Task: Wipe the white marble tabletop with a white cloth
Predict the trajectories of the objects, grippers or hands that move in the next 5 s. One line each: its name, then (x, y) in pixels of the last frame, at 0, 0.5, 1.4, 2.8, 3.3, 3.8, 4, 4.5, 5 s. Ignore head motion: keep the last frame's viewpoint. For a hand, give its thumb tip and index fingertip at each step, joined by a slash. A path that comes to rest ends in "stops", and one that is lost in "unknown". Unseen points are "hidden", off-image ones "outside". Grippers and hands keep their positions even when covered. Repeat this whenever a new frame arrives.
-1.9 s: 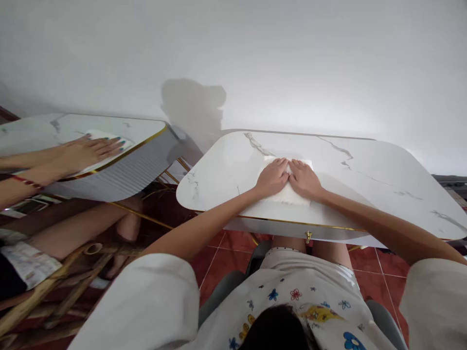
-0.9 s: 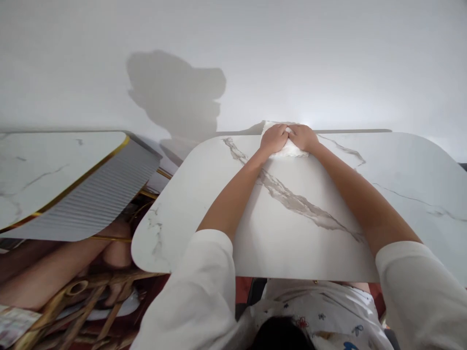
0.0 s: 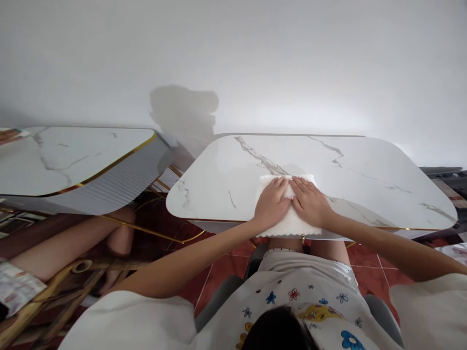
white cleaning cloth: (289, 205) (315, 185) (307, 142) (347, 194) (329, 152) (324, 143) (325, 146) (333, 184) (374, 201)
left hand: (287, 197)/(290, 179) (314, 178)/(317, 166) (306, 134)/(310, 135) (349, 187)/(347, 171) (331, 142)/(333, 139) (326, 136)/(329, 133) (327, 141)/(330, 136) (334, 179)/(335, 165) (379, 192)/(370, 176)
right hand: (292, 197)/(285, 178) (320, 179)/(313, 166) (309, 134)/(306, 133) (351, 185)/(342, 171) (333, 143)/(327, 138) (328, 134)/(323, 133) (327, 141)/(324, 135) (336, 178)/(330, 165) (378, 192)/(366, 176)

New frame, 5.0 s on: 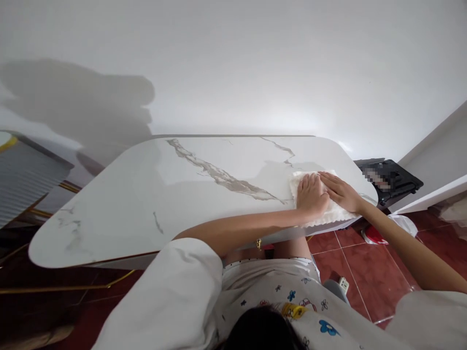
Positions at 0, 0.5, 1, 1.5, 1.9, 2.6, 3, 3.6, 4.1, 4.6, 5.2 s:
white cleaning cloth: (321, 198) (303, 156) (295, 143) (298, 158) (308, 196) (322, 171) (309, 148) (307, 145) (317, 178) (345, 197) (331, 158)
left hand: (324, 191)/(317, 175) (303, 149)/(305, 145) (295, 137)/(297, 135) (297, 153)/(299, 147) (307, 190)/(305, 174) (325, 166)/(322, 157) (313, 144)/(314, 139) (310, 142)/(311, 137) (321, 173)/(318, 160) (350, 191)/(343, 176) (335, 151)/(330, 144)
right hand: (324, 190)/(314, 176) (305, 150)/(300, 144) (298, 137)/(292, 135) (299, 153)/(295, 145) (311, 188)/(302, 173) (326, 167)/(319, 157) (313, 144)/(309, 138) (310, 140)/(307, 135) (321, 171)/(313, 160) (349, 189)/(339, 175) (334, 151)/(328, 146)

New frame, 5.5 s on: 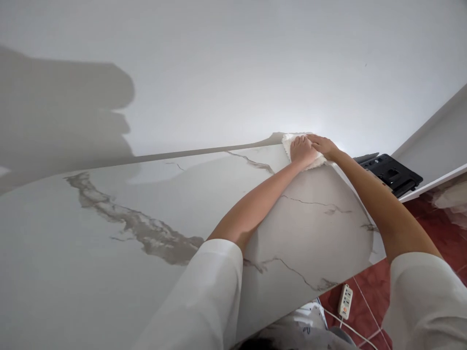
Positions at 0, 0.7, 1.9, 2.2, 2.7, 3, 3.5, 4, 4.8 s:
white cleaning cloth: (304, 151) (336, 182) outside outside (47, 195) (53, 190) outside outside (96, 188)
left hand: (311, 144)/(308, 137) (343, 178)/(338, 163) outside outside (9, 190)/(56, 171) (23, 187)/(69, 172) outside outside (70, 179)/(95, 162)
right hand: (311, 143)/(303, 138) (341, 174)/(331, 161) outside outside (19, 192)/(54, 169) (29, 187)/(62, 164) outside outside (74, 184)/(97, 164)

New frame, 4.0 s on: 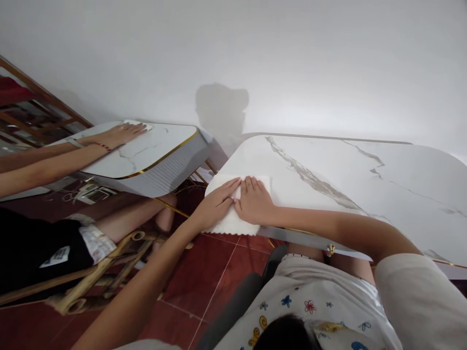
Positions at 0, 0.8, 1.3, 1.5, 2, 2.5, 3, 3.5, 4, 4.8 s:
white cleaning cloth: (237, 204) (272, 145) (270, 146) (259, 161) (246, 199) (281, 189) (289, 150) (289, 143) (278, 168) (302, 208)
left hand: (233, 196)/(241, 181) (268, 137)/(274, 132) (267, 139)/(274, 134) (258, 153)/(265, 146) (244, 189)/(252, 177) (279, 175)/(284, 167) (288, 138)/(293, 136) (289, 131)/(294, 132) (276, 157)/(282, 152) (302, 194)/(307, 180)
right hand: (233, 199)/(242, 179) (270, 140)/(276, 133) (268, 142)/(275, 134) (257, 156)/(266, 146) (243, 194)/(252, 176) (281, 180)/(285, 167) (289, 142)/(292, 137) (290, 134)/(294, 136) (278, 162)/(283, 152) (307, 200)/(309, 181)

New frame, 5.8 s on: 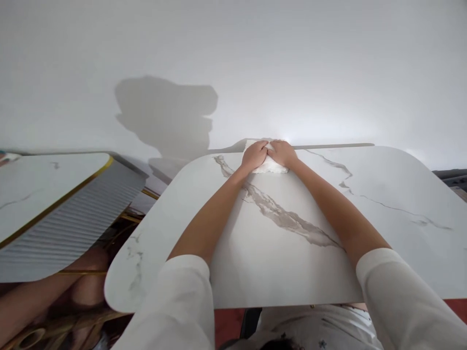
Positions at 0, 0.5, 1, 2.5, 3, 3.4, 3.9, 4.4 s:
white cleaning cloth: (266, 157) (266, 173) (261, 258) (292, 155) (295, 192) (319, 254) (340, 225) (318, 164)
left hand: (264, 148)/(271, 145) (264, 166)/(269, 157) (256, 244)/(261, 217) (291, 147)/(296, 149) (294, 184)/(299, 172) (317, 245)/(319, 214) (339, 218)/(338, 195) (315, 156)/(322, 153)
right hand: (268, 149)/(270, 148) (269, 169)/(269, 157) (262, 251)/(262, 220) (296, 148)/(293, 146) (300, 186)/(297, 171) (323, 244)/(313, 217) (344, 217)/(333, 195) (321, 158)/(314, 149)

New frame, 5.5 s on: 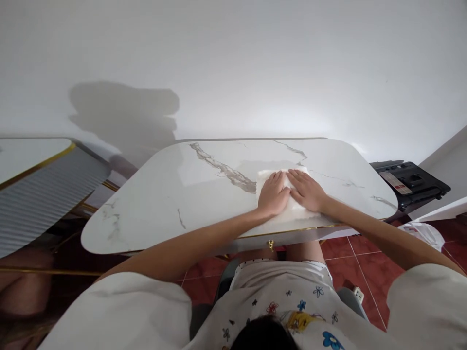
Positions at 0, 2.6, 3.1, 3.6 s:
white cleaning cloth: (286, 194) hidden hidden (292, 146)

